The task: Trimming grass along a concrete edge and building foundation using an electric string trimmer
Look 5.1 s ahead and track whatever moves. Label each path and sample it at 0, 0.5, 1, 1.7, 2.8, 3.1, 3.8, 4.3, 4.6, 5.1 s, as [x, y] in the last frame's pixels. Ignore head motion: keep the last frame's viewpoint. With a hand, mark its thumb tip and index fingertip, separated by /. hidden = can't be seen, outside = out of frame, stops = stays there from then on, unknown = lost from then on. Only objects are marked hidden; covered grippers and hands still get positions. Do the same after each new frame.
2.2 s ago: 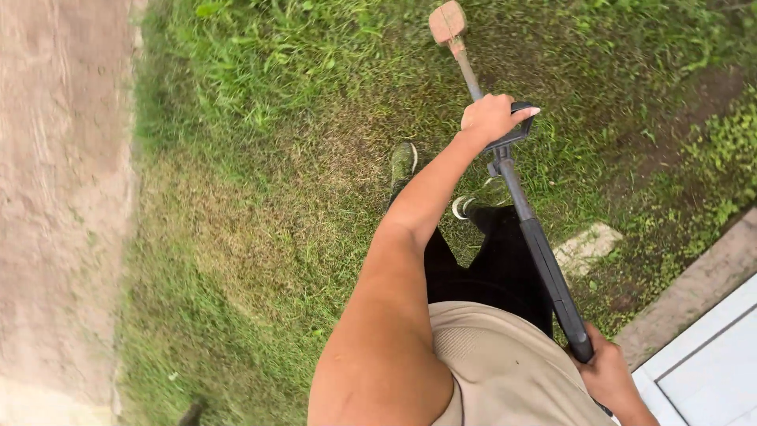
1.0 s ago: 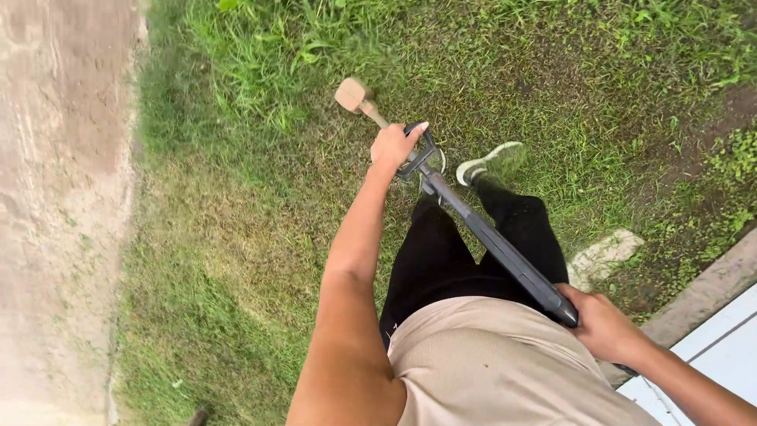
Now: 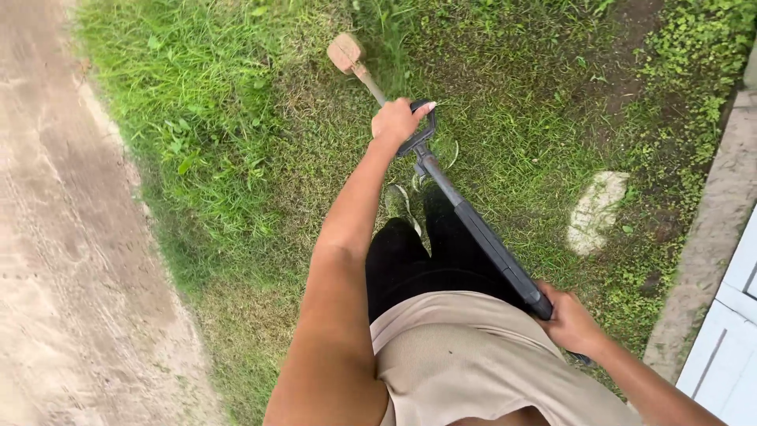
gray and orange electric string trimmer: [435, 172] [510, 149] [574, 126] [669, 67] [532, 32] [552, 37] [707, 78] outside outside outside
left hand: [434, 102]/[410, 118] [534, 74]/[496, 85] [619, 66]/[587, 70] outside/[698, 1] outside outside [716, 17]/[680, 17] outside outside outside
right hand: [532, 318]/[523, 289] [561, 320]/[559, 289] [577, 317]/[577, 296] [621, 277]/[627, 260] [667, 179]/[646, 159] [649, 212]/[631, 185] [691, 272]/[687, 243] [719, 255]/[714, 234] [705, 233]/[703, 214] [637, 304]/[639, 284]

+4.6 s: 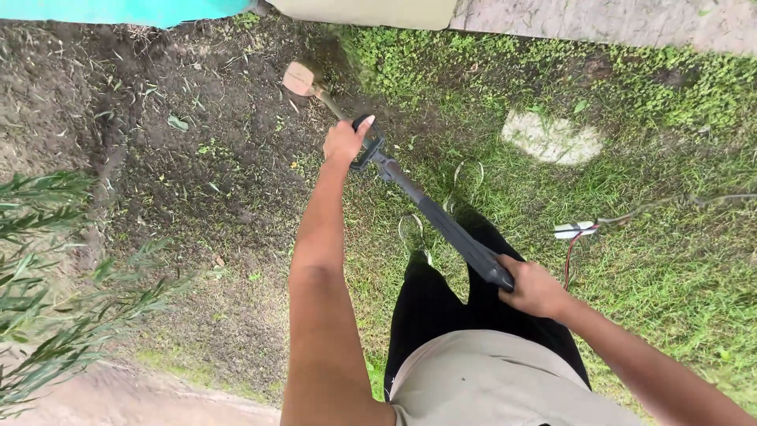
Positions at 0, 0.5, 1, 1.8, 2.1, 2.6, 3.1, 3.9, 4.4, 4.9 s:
gray and orange electric string trimmer: [400, 178] [451, 205] [483, 239] [428, 309] [427, 359] [471, 416] outside outside outside outside
left hand: [371, 121]/[361, 139] [443, 153]/[430, 156] [506, 192]/[484, 194] [392, 268]/[394, 276] [379, 344]/[393, 345] outside/[443, 413] outside outside outside outside
right hand: [502, 293]/[494, 264] [554, 355]/[543, 329] [551, 412]/[554, 374] [592, 415]/[584, 381] [584, 393]/[563, 360] [555, 402]/[533, 377] outside outside outside outside

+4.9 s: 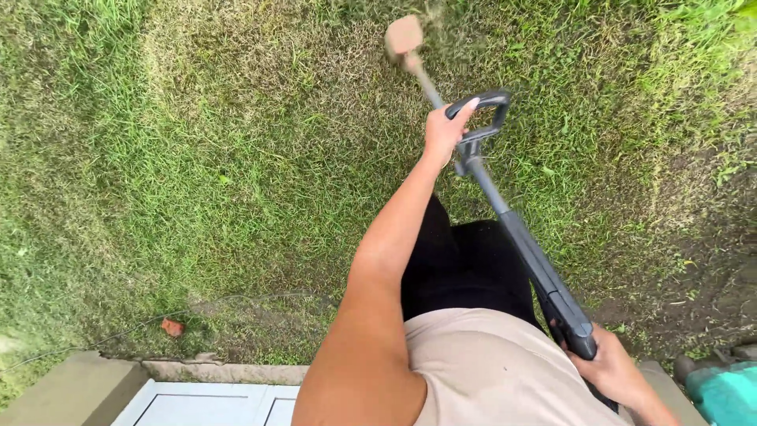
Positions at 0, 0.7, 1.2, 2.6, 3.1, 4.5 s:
gray and orange electric string trimmer: [483, 178] [428, 139] [546, 152] [600, 65] [482, 23] [463, 15]
left hand: [474, 108]/[470, 116] [399, 60]/[393, 81] [542, 64]/[526, 79] outside outside outside
right hand: [559, 351]/[554, 332] [503, 283]/[505, 273] [585, 313]/[591, 308] [579, 262]/[585, 253] [570, 210]/[566, 190] [525, 199]/[526, 177]

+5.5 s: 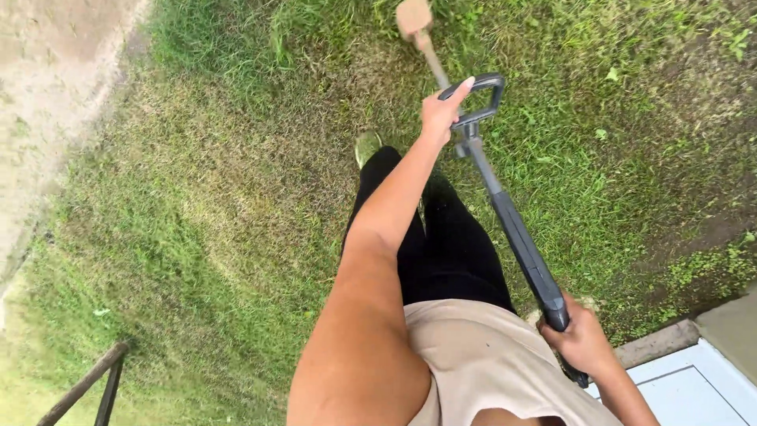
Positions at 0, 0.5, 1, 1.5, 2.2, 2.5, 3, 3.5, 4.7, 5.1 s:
gray and orange electric string trimmer: [481, 160] [398, 139] [297, 167] [248, 193] [273, 170] [284, 160] [234, 186] [226, 156] [400, 92] [393, 91]
left hand: [470, 81]/[455, 101] [375, 57]/[375, 75] [258, 105]/[269, 117] [207, 152]/[222, 155] [237, 114]/[245, 126] [246, 106]/[256, 117] [198, 141]/[209, 152] [196, 98]/[205, 120] [395, 11]/[385, 35] [383, 13]/[372, 36]
right hand: [544, 325]/[549, 319] [463, 305]/[469, 297] [392, 305]/[393, 283] [342, 301]/[347, 257] [350, 301]/[353, 278] [361, 301]/[362, 277] [338, 275]/[339, 257] [300, 257]/[303, 242] [431, 250]/[438, 236] [427, 259]/[429, 238]

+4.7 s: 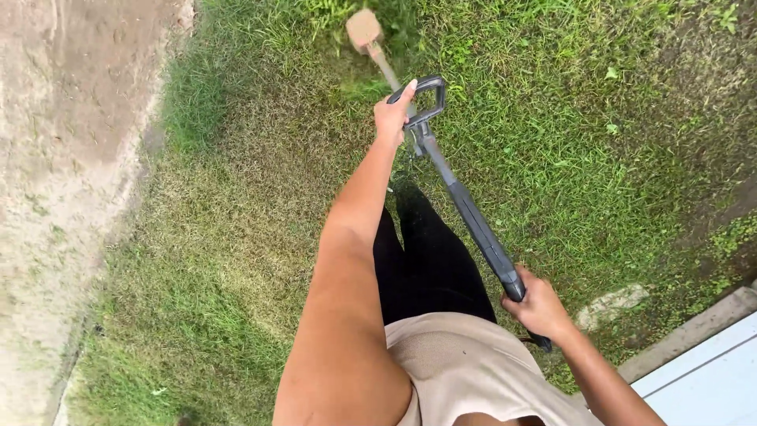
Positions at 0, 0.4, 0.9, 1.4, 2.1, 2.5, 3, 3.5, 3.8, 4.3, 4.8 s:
gray and orange electric string trimmer: [436, 157] [431, 159] [300, 215] [200, 268] [225, 244] [228, 239] [181, 274] [171, 249] [193, 227] [263, 191] [323, 168]
left hand: [414, 84]/[407, 104] [406, 91]/[398, 112] [261, 160]/[261, 178] [158, 231]/[170, 243] [186, 193]/[198, 197] [190, 187]/[202, 200] [143, 241]/[158, 252] [126, 212]/[143, 223] [155, 173]/[167, 187] [237, 121]/[242, 138] [310, 97]/[314, 104]
right hand: [504, 302]/[506, 285] [501, 310]/[496, 287] [394, 338]/[389, 313] [281, 343]/[283, 326] [301, 355]/[305, 328] [315, 355]/[316, 338] [269, 337]/[271, 318] [252, 322]/[255, 302] [262, 325]/[268, 306] [322, 321]/[328, 303] [372, 322]/[375, 302]

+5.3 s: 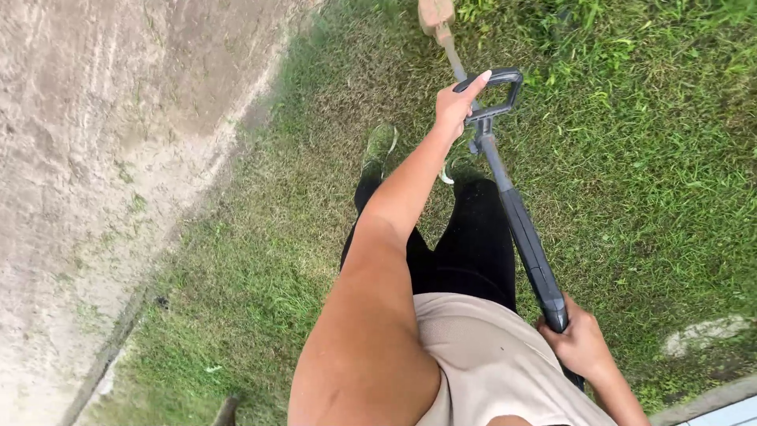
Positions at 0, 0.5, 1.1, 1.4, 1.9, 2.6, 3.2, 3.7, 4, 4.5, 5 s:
gray and orange electric string trimmer: [493, 157] [377, 179] [282, 214] [272, 209] [314, 162] [395, 97] [440, 171] [450, 163] [425, 157] [364, 158] [392, 111]
left hand: [488, 74]/[474, 92] [344, 112]/[341, 130] [240, 181]/[250, 191] [230, 174]/[242, 188] [269, 108]/[276, 126] [384, 14]/[372, 33] [449, 104]/[441, 108] [428, 93]/[427, 109] [394, 90]/[394, 104] [322, 100]/[330, 106] [370, 32]/[364, 60]
right hand: [541, 324]/[548, 320] [474, 316]/[475, 302] [379, 281]/[377, 266] [357, 279]/[355, 266] [394, 273]/[395, 253] [422, 247]/[427, 231] [441, 346]/[445, 325] [472, 367]/[488, 331] [476, 349]/[493, 313] [437, 312]/[440, 279] [440, 260]/[445, 236]

